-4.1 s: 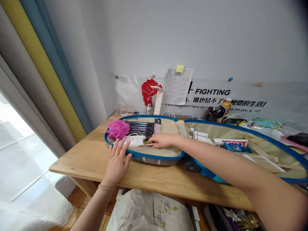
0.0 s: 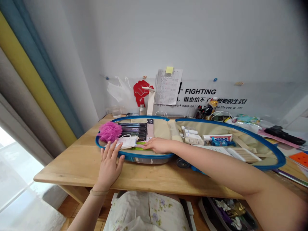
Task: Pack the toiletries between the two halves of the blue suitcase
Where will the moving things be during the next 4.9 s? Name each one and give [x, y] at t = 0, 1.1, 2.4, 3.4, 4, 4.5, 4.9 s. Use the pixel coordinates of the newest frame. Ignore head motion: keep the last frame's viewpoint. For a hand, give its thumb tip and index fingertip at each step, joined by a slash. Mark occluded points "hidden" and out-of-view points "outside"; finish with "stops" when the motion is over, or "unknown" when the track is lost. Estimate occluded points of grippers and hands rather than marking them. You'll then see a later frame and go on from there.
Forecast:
toothpaste tube: [219, 138] [219, 138] [219, 138] [214, 138] [210, 113] [142, 130] [132, 136]

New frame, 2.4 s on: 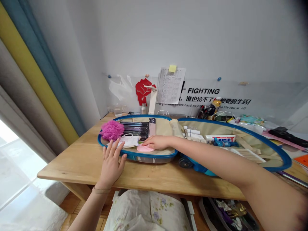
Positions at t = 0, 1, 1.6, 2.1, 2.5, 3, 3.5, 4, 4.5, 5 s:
toothpaste tube: [222, 139] [217, 138] [213, 113] [144, 129] [133, 135] [133, 135] [131, 135] [133, 135] stops
right hand: [147, 147]/[140, 147] [211, 140]/[209, 138] [209, 111]/[213, 108] [137, 129]/[136, 124] [126, 134]/[125, 132] [129, 130]/[125, 128] [135, 139]/[128, 132] [195, 123]/[191, 123] [205, 139]/[206, 139] [198, 141]/[197, 139]

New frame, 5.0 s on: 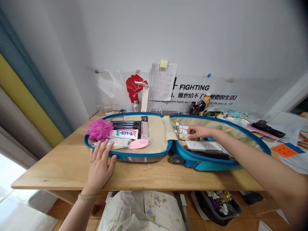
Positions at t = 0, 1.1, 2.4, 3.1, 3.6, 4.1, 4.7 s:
beige cosmetic tube: [187, 137] [125, 125] [122, 128] stops
small white bottle: [184, 132] [184, 132] [184, 132] [181, 123] [115, 136] [113, 137] [117, 139]
right hand: [189, 137]/[189, 134] [131, 125]/[128, 123] [171, 114]/[172, 117] [182, 127]/[181, 124] [117, 142]/[118, 139] [113, 141]/[113, 137] [176, 119]/[176, 119]

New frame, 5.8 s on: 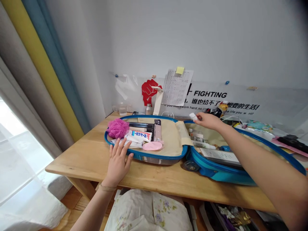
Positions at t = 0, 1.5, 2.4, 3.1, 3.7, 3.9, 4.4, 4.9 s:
small white bottle: [195, 118] [138, 125] stops
small clear bottle with white cap: [193, 132] [193, 132] [195, 117] [152, 140] stops
right hand: [193, 122]/[194, 119] [197, 129]/[196, 130] [196, 122]/[196, 121] [154, 141]/[153, 139] [187, 119]/[187, 121] [202, 135]/[202, 134] [200, 142]/[198, 139] [199, 142]/[199, 139]

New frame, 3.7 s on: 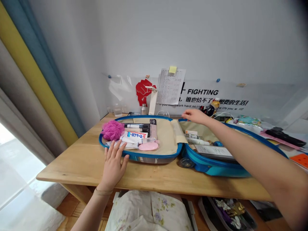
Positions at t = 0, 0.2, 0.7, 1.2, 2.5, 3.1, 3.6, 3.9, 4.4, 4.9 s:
long white box: [213, 151] [213, 151] [213, 151] [213, 151] [214, 139] [129, 117] [127, 120] [127, 120] [129, 120] [129, 120]
black cylindrical bottle: [218, 158] [218, 158] [218, 158] [218, 158] [218, 158] [218, 158] [218, 158] [218, 158] [218, 158] [213, 152]
right hand: [181, 117]/[181, 120] [196, 132]/[196, 131] [194, 139]/[193, 136] [194, 139]/[194, 136] [230, 141]/[214, 133] [136, 121]/[135, 114] [132, 123]/[132, 118] [135, 121]/[133, 113] [206, 152]/[201, 147] [210, 134]/[208, 131]

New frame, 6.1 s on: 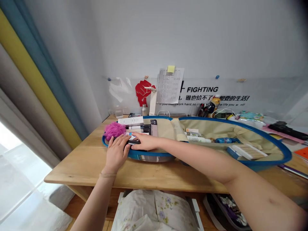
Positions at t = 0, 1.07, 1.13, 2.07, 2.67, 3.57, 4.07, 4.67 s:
slim white tube: [199, 139] [197, 138] [197, 136] [158, 137] [131, 139] stops
clear labelled bottle with white cap: [194, 135] [194, 135] [194, 135] [194, 135] [194, 135] [187, 111] [132, 133] [133, 134]
right hand: [131, 147]/[129, 133] [199, 143]/[199, 140] [200, 141]/[200, 139] unknown

